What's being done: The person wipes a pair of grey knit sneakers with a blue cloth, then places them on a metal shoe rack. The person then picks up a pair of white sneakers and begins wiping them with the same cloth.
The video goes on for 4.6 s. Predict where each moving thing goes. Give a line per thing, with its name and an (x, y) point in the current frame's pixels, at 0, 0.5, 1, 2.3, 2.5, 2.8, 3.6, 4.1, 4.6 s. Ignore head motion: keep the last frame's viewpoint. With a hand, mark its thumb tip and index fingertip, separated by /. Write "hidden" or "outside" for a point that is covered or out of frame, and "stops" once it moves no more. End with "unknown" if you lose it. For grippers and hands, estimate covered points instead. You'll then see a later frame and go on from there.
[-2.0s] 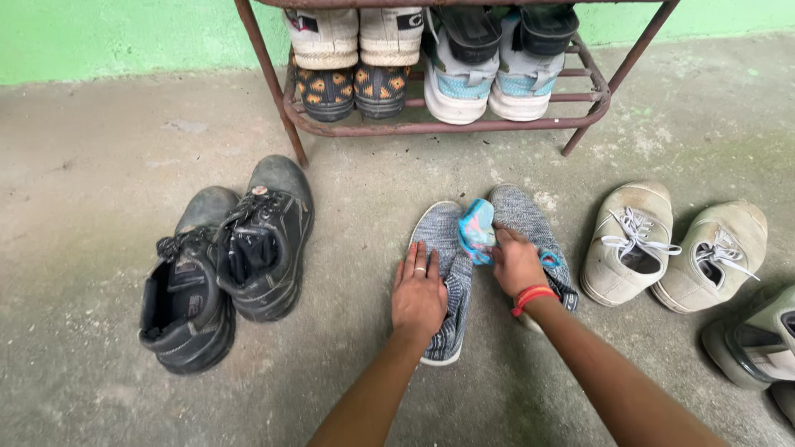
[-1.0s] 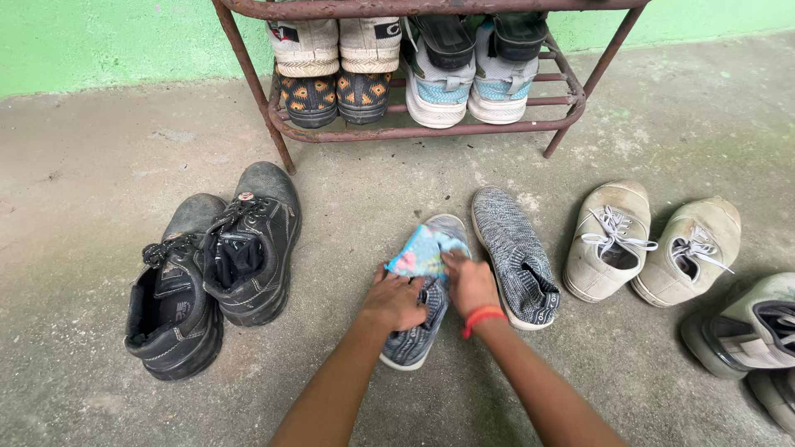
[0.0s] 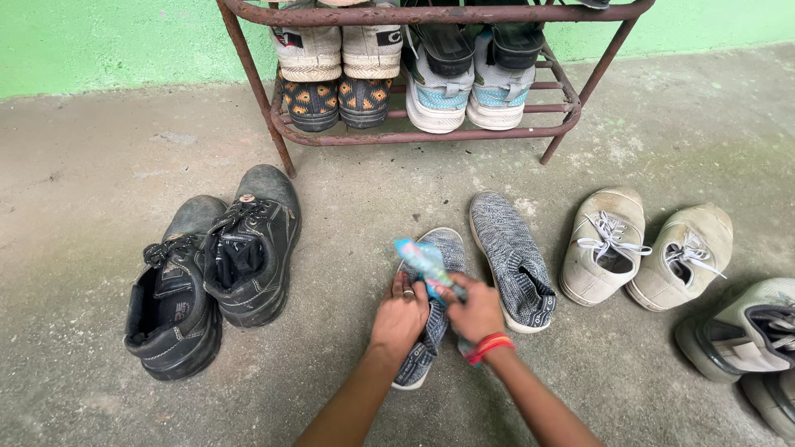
blue patterned cloth: (425, 266) (415, 254) (430, 249) (435, 251) (431, 249) (437, 254) (433, 248) (431, 252) (434, 254)
left hand: (414, 297)/(410, 286) (411, 315)/(410, 287) (415, 316)/(406, 289) (423, 307)/(409, 287) (422, 306)/(408, 287) (425, 307)/(408, 286) (421, 305)/(409, 288) stops
right hand: (443, 287)/(446, 273) (435, 277)/(436, 263) (435, 274)/(448, 259) (440, 274)/(451, 258) (440, 262)/(452, 249) (438, 280)/(452, 261) (436, 272)/(453, 255) (434, 271)/(450, 259) (435, 275)/(454, 265)

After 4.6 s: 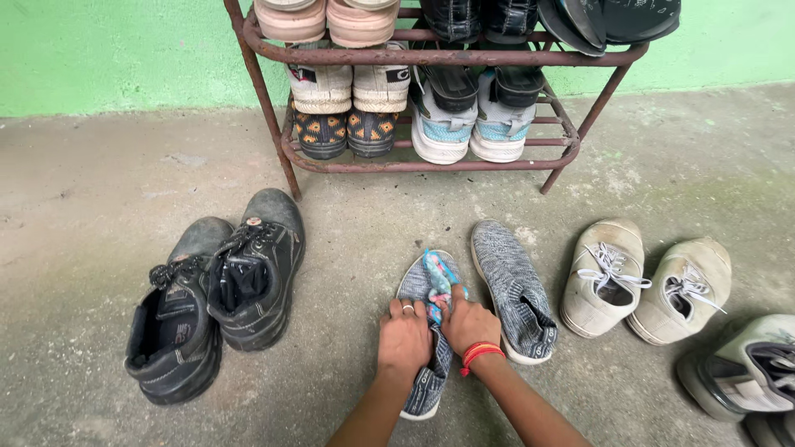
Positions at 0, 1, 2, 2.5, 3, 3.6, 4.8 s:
blue patterned cloth: (439, 281) (443, 316) (401, 282) (429, 261) (416, 273) (431, 271) (430, 281)
right hand: (440, 302)/(459, 291) (442, 316)/(451, 319) (426, 307)/(401, 286) (433, 269)/(440, 238) (422, 298)/(404, 272) (433, 294)/(439, 267) (426, 285)/(434, 254)

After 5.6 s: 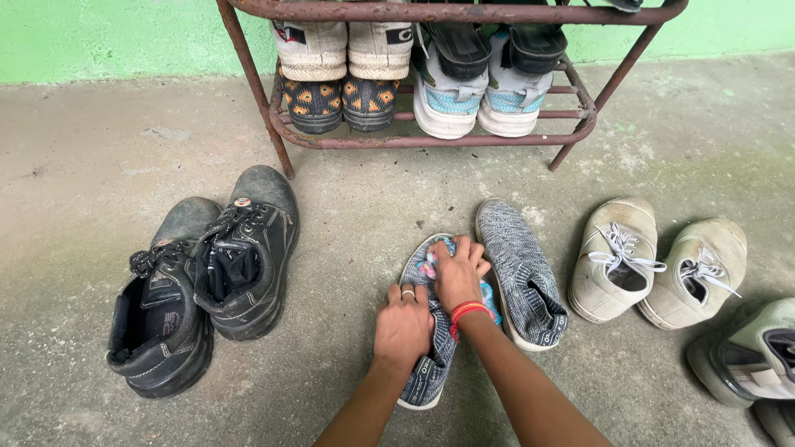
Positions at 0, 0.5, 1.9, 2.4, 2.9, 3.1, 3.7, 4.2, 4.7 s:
blue patterned cloth: (434, 261) (437, 278) (433, 278) (430, 271) (449, 236) (435, 251) (427, 253) (422, 260) (439, 284)
left hand: (429, 317)/(416, 298) (428, 320)/(417, 300) (428, 318)/(417, 299) (427, 317)/(414, 298) (428, 319)/(416, 298) (430, 319)/(416, 299) (436, 318)/(409, 288) (433, 327)/(409, 268) (430, 310)/(414, 297)
right hand: (444, 274)/(434, 250) (432, 293)/(427, 276) (434, 291)/(428, 272) (436, 279)/(439, 259) (460, 240)/(466, 217) (440, 266)/(443, 241) (428, 262)/(428, 245) (421, 290)/(410, 270) (433, 298)/(430, 276)

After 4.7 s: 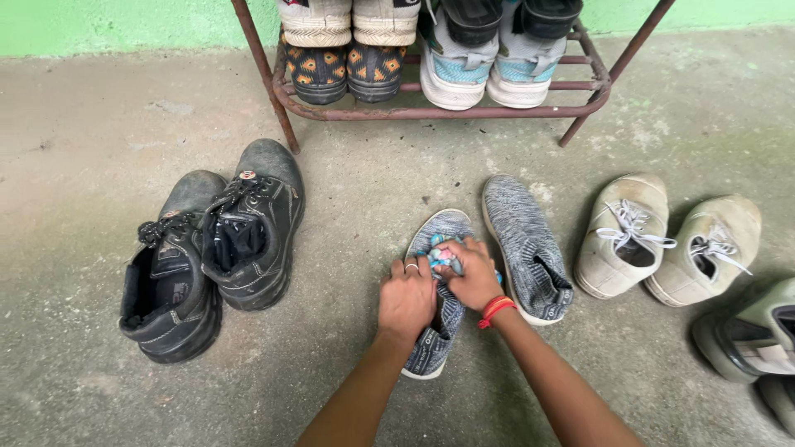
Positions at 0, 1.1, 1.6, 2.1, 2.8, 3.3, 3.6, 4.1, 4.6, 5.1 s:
grey knit sneaker: (441, 296) (442, 292) (441, 291) (442, 292) (446, 300) (438, 293) (445, 286) (429, 265) (430, 289) (430, 286)
blue patterned cloth: (443, 257) (441, 236) (445, 246) (442, 236) (454, 268) (467, 267) (501, 270) (448, 300) (435, 262) (434, 236)
left hand: (435, 282)/(418, 270) (438, 281)/(421, 270) (437, 279)/(423, 270) (437, 279)/(421, 272) (447, 292)/(433, 291) (450, 357)/(448, 336) (461, 323)/(471, 314) (427, 290)/(430, 291) (424, 297)/(412, 284) (434, 296)/(420, 284)
right hand: (438, 271)/(435, 249) (446, 242)/(465, 211) (451, 254)/(469, 221) (456, 242)/(457, 205) (455, 279)/(471, 250) (466, 273)/(468, 257) (509, 267)/(520, 245) (445, 314)/(461, 296) (438, 269)/(444, 241) (442, 242)/(446, 216)

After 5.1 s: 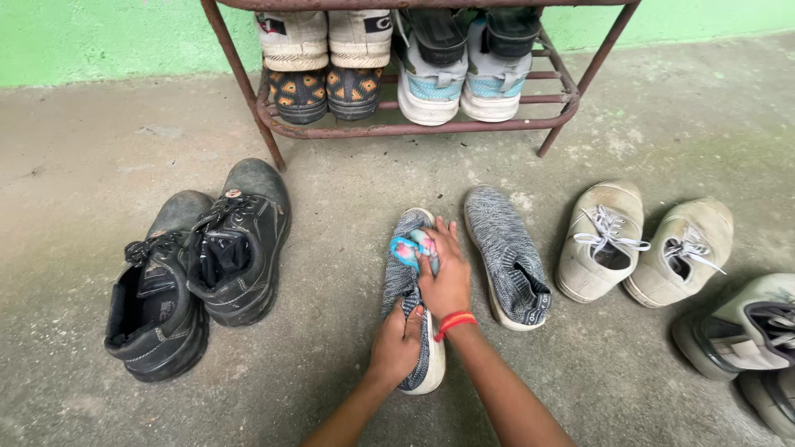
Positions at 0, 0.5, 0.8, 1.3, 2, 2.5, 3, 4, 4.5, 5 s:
grey knit sneaker: (414, 298) (411, 303) (414, 297) (415, 297) (413, 299) (409, 303) (409, 302) (417, 301) (457, 281) (472, 252)
blue patterned cloth: (414, 248) (411, 271) (416, 240) (402, 282) (404, 292) (406, 262) (405, 243) (419, 265) (483, 233) (487, 167)
left hand: (418, 307)/(404, 296) (414, 315)/(416, 309) (424, 310)/(421, 310) (415, 319)/(415, 307) (410, 315)/(414, 314) (415, 312)/(420, 323) (414, 310)/(416, 328) (422, 304)/(423, 314) (457, 224)/(464, 237) (487, 220)/(489, 223)
right hand: (421, 254)/(425, 229) (419, 277)/(424, 256) (425, 245)/(430, 225) (412, 288)/(417, 261) (411, 302)/(420, 276) (414, 270)/(420, 242) (413, 251)/(413, 226) (425, 276)/(435, 250) (488, 254)/(500, 234) (488, 178)/(501, 161)

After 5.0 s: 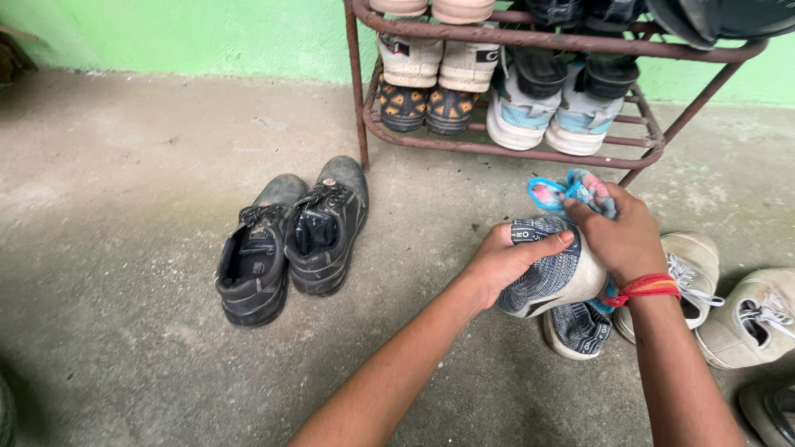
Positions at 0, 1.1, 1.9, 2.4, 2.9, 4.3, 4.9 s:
grey knit sneaker: (547, 268) (522, 259) (514, 274) (534, 253) (518, 285) (458, 342) (439, 338)
blue patterned cloth: (574, 194) (537, 192) (526, 178) (549, 224) (532, 195) (478, 264) (437, 247)
left hand: (568, 240)/(567, 245) (513, 191)/(520, 213) (517, 184)/(507, 212) (512, 193)/(517, 209) (528, 201)/(520, 214) (468, 273)/(476, 275) (434, 280)/(432, 267)
right hand: (573, 203)/(588, 191) (529, 195)/(547, 188) (522, 184)/(545, 187) (524, 186)/(547, 207) (529, 202)/(552, 208) (480, 288)/(488, 267) (440, 250)/(447, 237)

